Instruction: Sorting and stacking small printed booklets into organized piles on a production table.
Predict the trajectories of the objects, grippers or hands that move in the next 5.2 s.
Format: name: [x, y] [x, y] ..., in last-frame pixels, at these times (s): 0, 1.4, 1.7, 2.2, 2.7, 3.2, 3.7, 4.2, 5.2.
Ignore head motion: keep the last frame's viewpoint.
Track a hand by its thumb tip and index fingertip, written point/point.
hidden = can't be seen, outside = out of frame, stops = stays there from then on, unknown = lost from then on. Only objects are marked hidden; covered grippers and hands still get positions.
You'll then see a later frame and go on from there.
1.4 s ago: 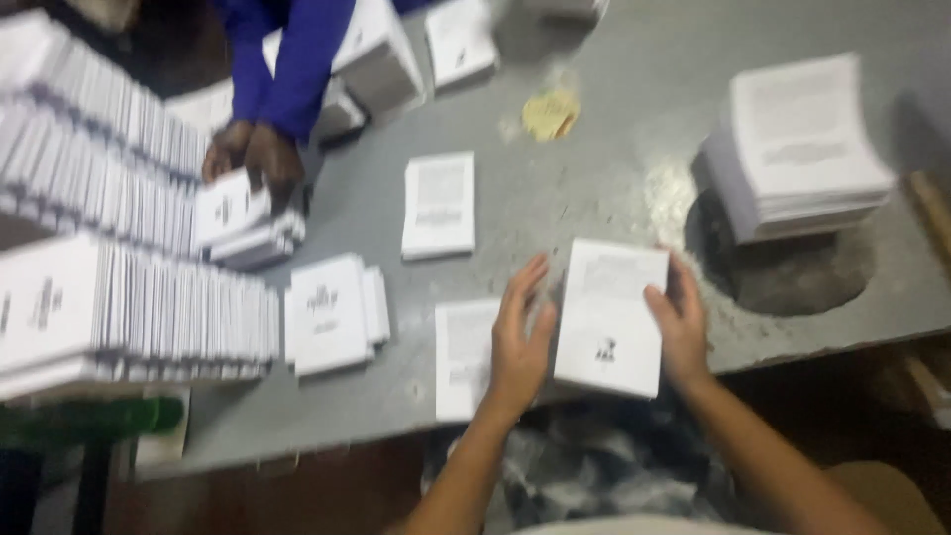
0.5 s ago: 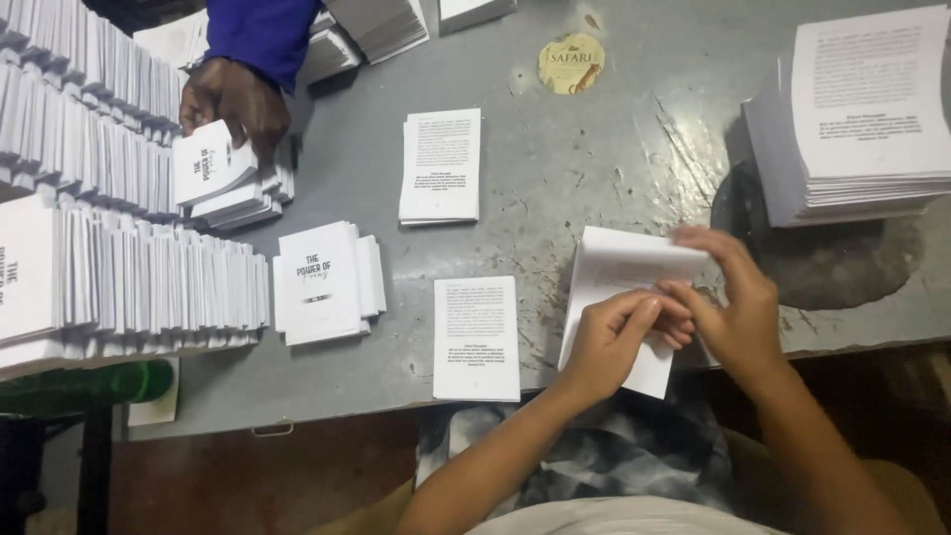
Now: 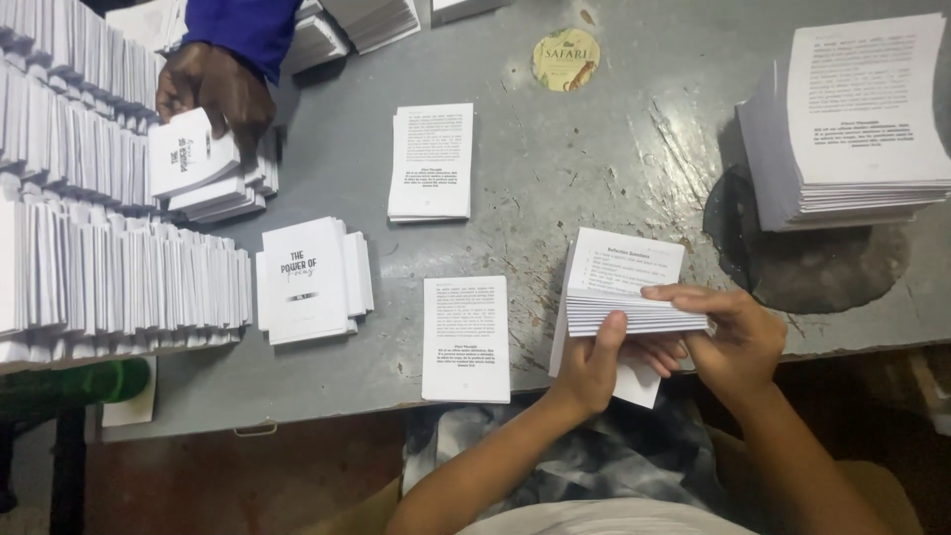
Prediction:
booklet section with icon page: [636, 312] [631, 321] [632, 317] [616, 322] [633, 347] [525, 464] [473, 393] [479, 413] hidden
booklet section with title cover and text back: [465, 339] [465, 339] [465, 339] [465, 339] [465, 339] [461, 352] [402, 390] [457, 405] [444, 375]
left hand: [622, 311]/[670, 338] [626, 332]/[673, 344] [624, 343]/[674, 357] [600, 323]/[662, 355] [448, 406]/[484, 442] [442, 404]/[462, 396] [408, 444]/[403, 438] [461, 464]/[449, 442] [423, 391]/[401, 383]
right hand: [683, 318]/[679, 306] [662, 331]/[679, 309] [663, 334]/[686, 293] [674, 322]/[658, 313] [672, 333]/[666, 308] [577, 451]/[576, 438] [497, 373]/[514, 342] [477, 414]/[488, 354] [478, 383]/[470, 368]

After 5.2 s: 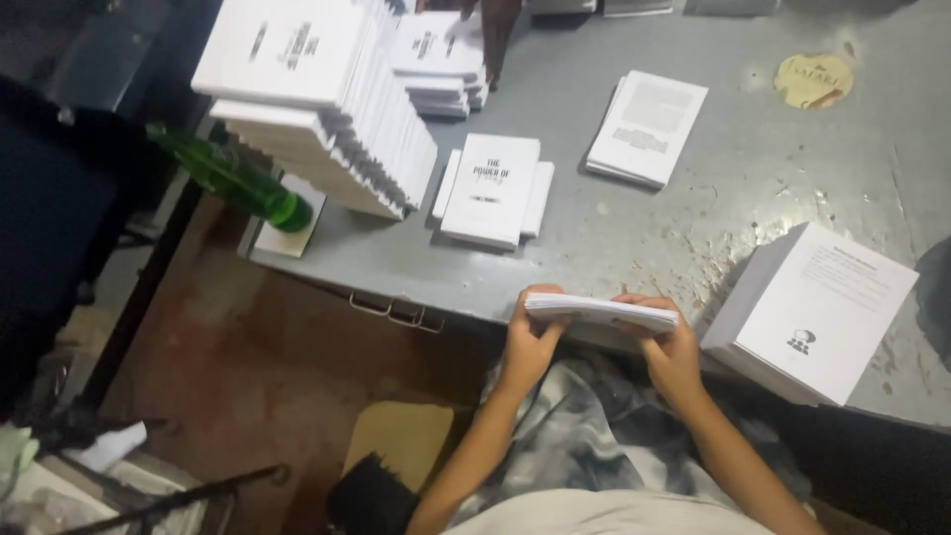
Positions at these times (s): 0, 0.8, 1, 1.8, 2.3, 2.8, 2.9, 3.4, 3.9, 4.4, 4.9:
booklet section with title cover and text back: [600, 309] [575, 278] [547, 214] [491, 179] [493, 180] stops
left hand: [573, 317]/[557, 300] [526, 272]/[517, 249] [445, 226]/[451, 216] [449, 221]/[424, 195] stops
right hand: [631, 329]/[632, 312] [607, 294]/[623, 279] [562, 229]/[578, 207] [495, 190]/[523, 174] [518, 180]/[544, 179] [526, 192]/[549, 185] [528, 193]/[551, 185] [543, 188]/[555, 185] [550, 221]/[560, 194] [548, 220]/[552, 195] [553, 223]/[548, 196]

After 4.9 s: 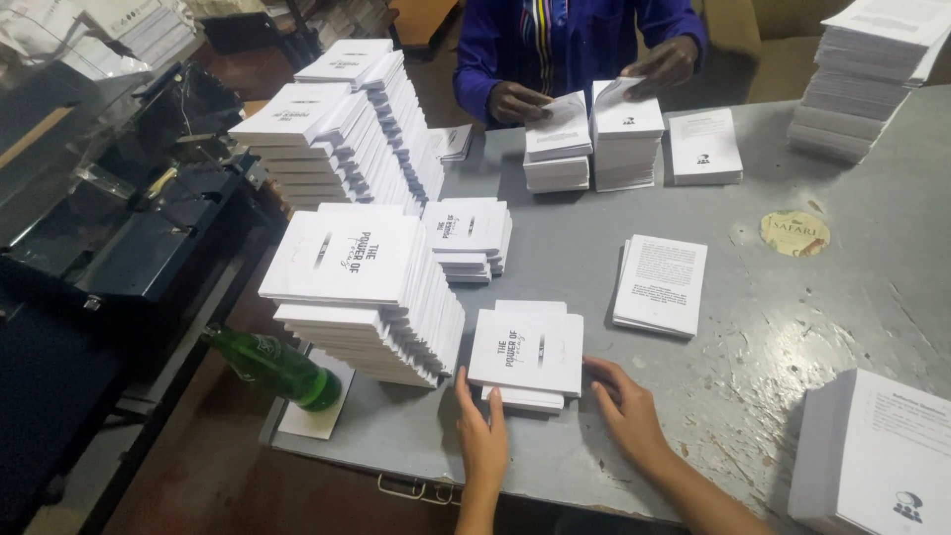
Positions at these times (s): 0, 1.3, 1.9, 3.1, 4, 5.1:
thick stack of pages with icon: [880, 453] [880, 453] [880, 453] [914, 350] [922, 340] [922, 340]
thin stack of text pages: [660, 285] [660, 285] [660, 285] [670, 303] [711, 489] [726, 482]
left hand: [493, 390]/[460, 368] [497, 389]/[467, 368] [512, 416]/[468, 393] [705, 313]/[652, 275] [729, 503]/[687, 448] [758, 469]/[754, 531]
right hand: [594, 387]/[583, 359] [650, 469]/[650, 419] [753, 531]/[731, 500] [875, 440]/[906, 381] [740, 485]/[754, 427] [770, 499]/[786, 493]

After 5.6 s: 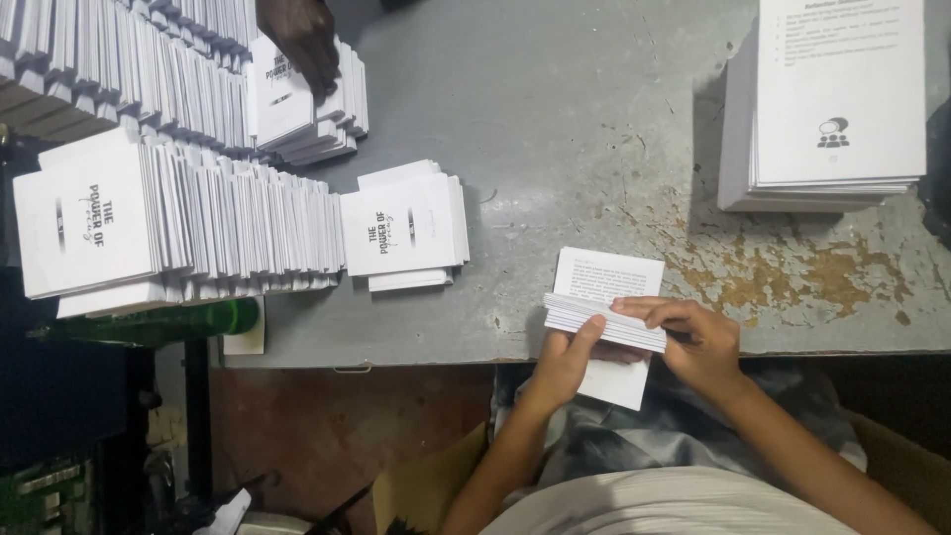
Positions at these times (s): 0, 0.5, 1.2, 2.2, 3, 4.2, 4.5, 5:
thin stack of text pages: [605, 312] [604, 313] [600, 300] [596, 302] [575, 182] [548, 87] stops
booklet section with text page: hidden hidden [588, 340] [803, 328] [705, 349] [613, 300] stops
booklet section with icon page: hidden hidden hidden hidden hidden [833, 66] [821, 72] [852, 134]
left hand: [604, 322]/[596, 306] [604, 325]/[612, 319] [576, 340]/[568, 302] [623, 400]/[622, 333] [609, 267]/[606, 205] [875, 92]/[897, 108] [851, 111]/[860, 110] [913, 108]/[824, 117]
right hand: [635, 326]/[647, 325] [636, 324]/[648, 326] [617, 353]/[611, 331] [829, 327]/[853, 317] [735, 341]/[746, 296] [828, 68]/outside [818, 90]/outside [916, 77]/[906, 124]

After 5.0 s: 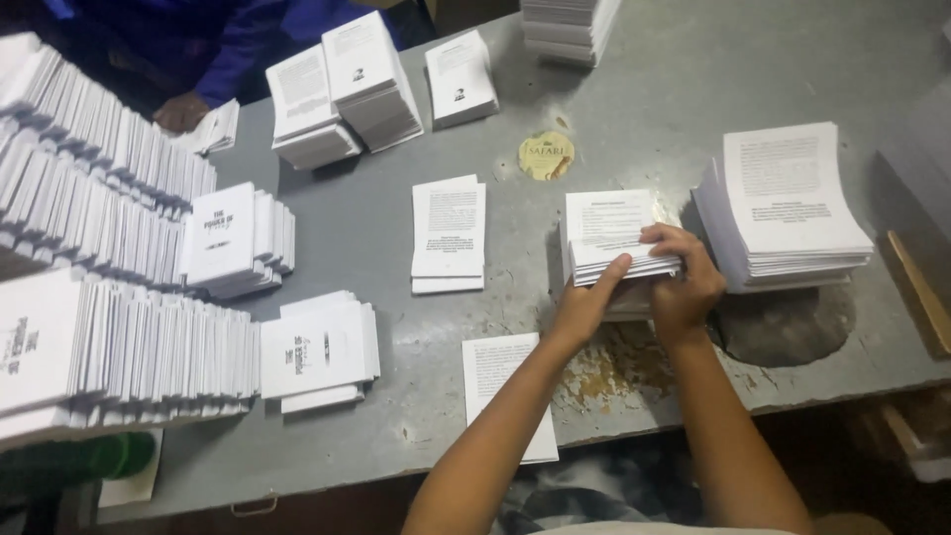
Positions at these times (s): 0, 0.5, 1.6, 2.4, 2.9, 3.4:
booklet section with text page: [507, 397] [507, 397] [507, 397] [502, 389] [471, 432] [468, 436]
booklet section with icon page: [624, 265] [629, 264] [620, 241] [574, 390] [557, 425] [532, 437]
left hand: [639, 250]/[614, 254] [641, 255]/[622, 257] [606, 238]/[624, 247] [484, 440]/[502, 438] [447, 481]/[457, 467] [457, 498]/[470, 482]
right hand: [646, 233]/[649, 259] [656, 235]/[656, 260] [662, 243]/[670, 221] [607, 384]/[613, 361] [592, 419]/[593, 397] [562, 435]/[565, 406]

